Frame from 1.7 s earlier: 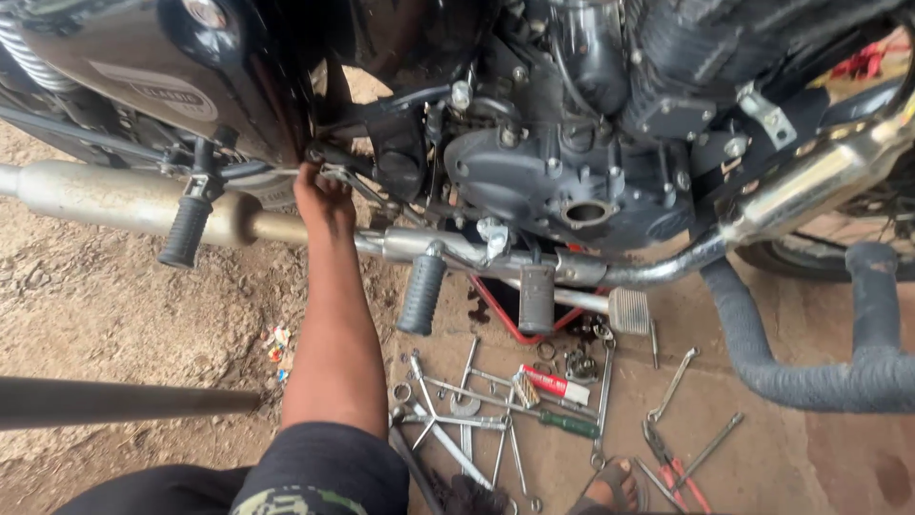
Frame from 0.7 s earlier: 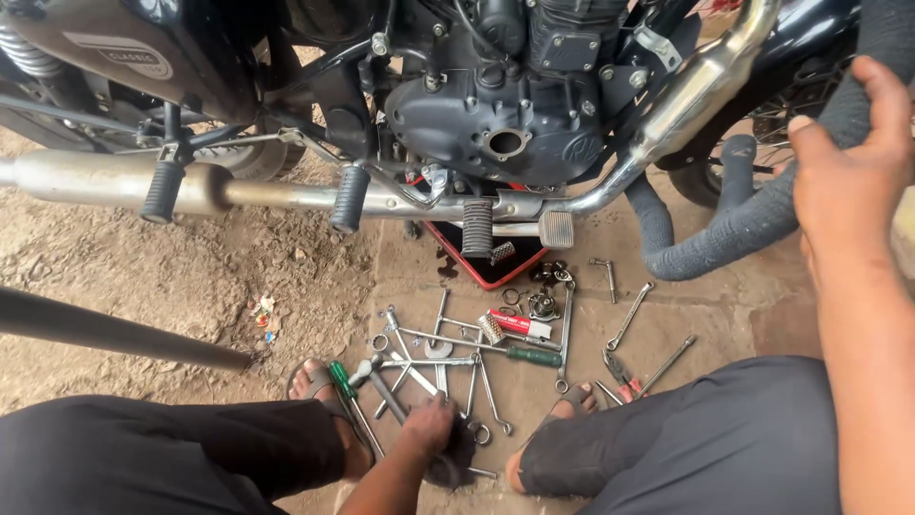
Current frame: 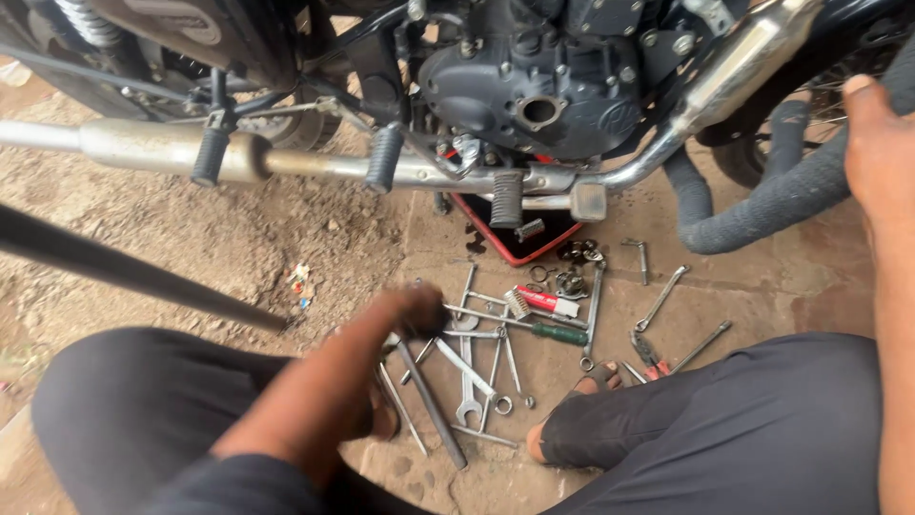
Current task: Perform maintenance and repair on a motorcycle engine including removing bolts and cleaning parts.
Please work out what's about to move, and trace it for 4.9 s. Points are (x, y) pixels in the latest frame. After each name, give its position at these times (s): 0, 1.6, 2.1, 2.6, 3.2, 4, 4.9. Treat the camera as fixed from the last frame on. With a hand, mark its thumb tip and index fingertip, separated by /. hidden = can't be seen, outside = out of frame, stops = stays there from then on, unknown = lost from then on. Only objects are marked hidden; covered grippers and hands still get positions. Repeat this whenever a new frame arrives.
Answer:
dark cleaning rag: (425, 310) hidden (392, 352) (421, 371) (411, 370) (403, 367) (403, 367)
bunch of large steel spanners: (467, 372) hidden (461, 360) (523, 355) (460, 348) (452, 293) (451, 278)
long ring spanner: (593, 312) (593, 312) (593, 312) (593, 312) (593, 312) (587, 298) (529, 320)
left hand: (433, 329)/(434, 320) (414, 319)/(407, 316) (374, 336)/(374, 333) (388, 370)/(423, 351) (409, 353)/(407, 352) (419, 301)/(421, 292) (451, 306)/(423, 305)

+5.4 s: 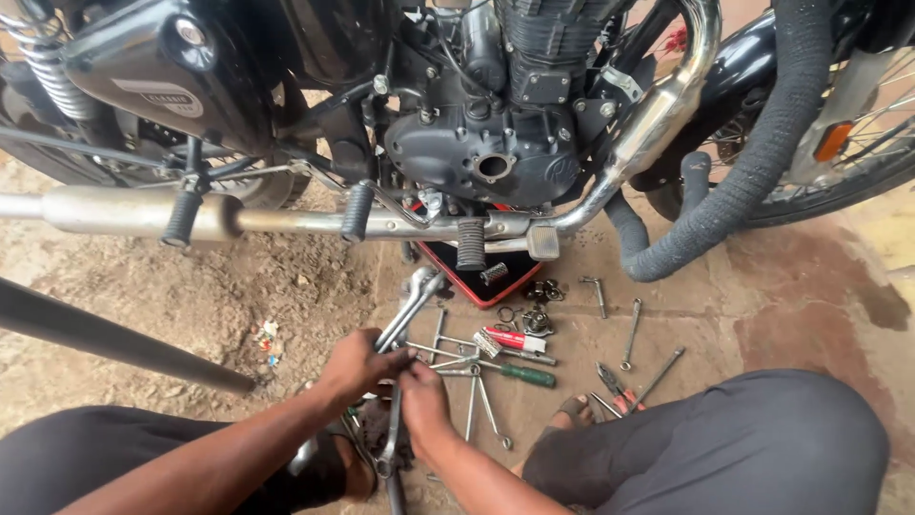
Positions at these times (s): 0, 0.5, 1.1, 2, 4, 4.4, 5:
bunch of large steel spanners: (380, 345) (364, 333) (387, 344) (321, 318) (307, 318) (316, 319) (303, 374)
long green-handled screwdriver: (503, 369) (503, 369) (503, 369) (489, 351) (300, 285) (312, 281) (343, 396)
long ring spanner: (393, 415) (348, 416) (384, 352) (287, 331) hidden hidden hidden
left hand: (410, 354)/(397, 362) (375, 335)/(366, 351) (413, 352)/(402, 366) (375, 316)/(355, 338) (364, 323)/(371, 331) (321, 314)/(336, 316) (328, 331)/(325, 347)
right hand: (402, 371)/(388, 366) (417, 363)/(403, 354) (442, 430)/(447, 423) (499, 364)/(509, 361) (537, 271)/(525, 244) (541, 260)/(532, 231) (561, 364)/(564, 323)

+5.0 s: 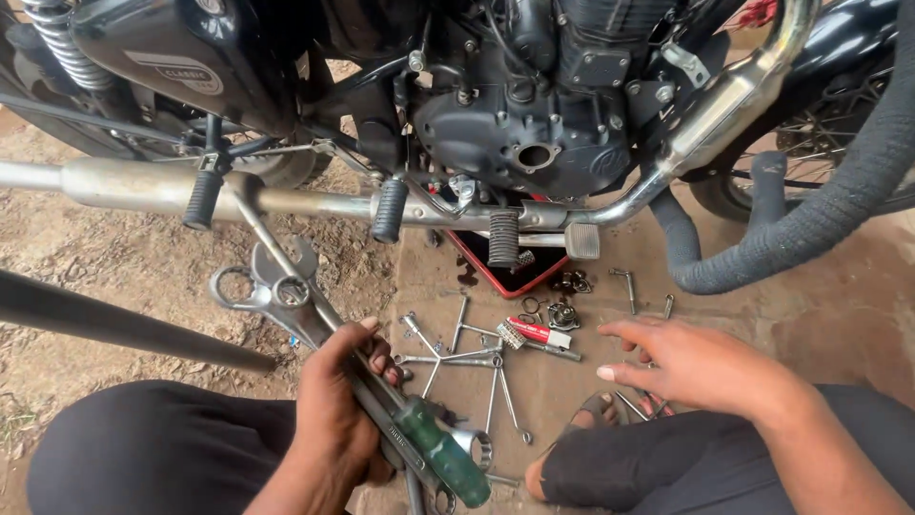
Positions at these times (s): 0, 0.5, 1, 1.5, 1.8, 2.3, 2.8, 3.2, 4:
bunch of large steel spanners: (340, 365) (288, 341) (235, 333) (240, 342) (246, 355) (264, 349) (271, 336) (295, 343) (275, 344)
long green-handled screwdriver: (379, 389) (336, 371) (301, 362) (308, 372) (313, 381) (309, 371) (297, 366) (349, 307) (278, 349)
T-handle socket wrench: (490, 408) (490, 408) (490, 408) (490, 408) (490, 408) (490, 408) (490, 408) (487, 413) (502, 394)
left hand: (367, 323)/(363, 338) (316, 302)/(308, 315) (258, 290)/(246, 309) (268, 295)/(266, 308) (271, 304)/(269, 315) (279, 301)/(278, 315) (302, 297)/(291, 309) (334, 313)/(328, 324) (305, 311)/(299, 326)
right hand: (607, 376)/(610, 330) (611, 362)/(614, 314) (615, 358)/(619, 310) (613, 356)/(618, 311) (617, 368)/(624, 322) (609, 359)/(611, 312) (515, 451)/(531, 425) (482, 415)/(494, 409) (513, 409)/(520, 416)

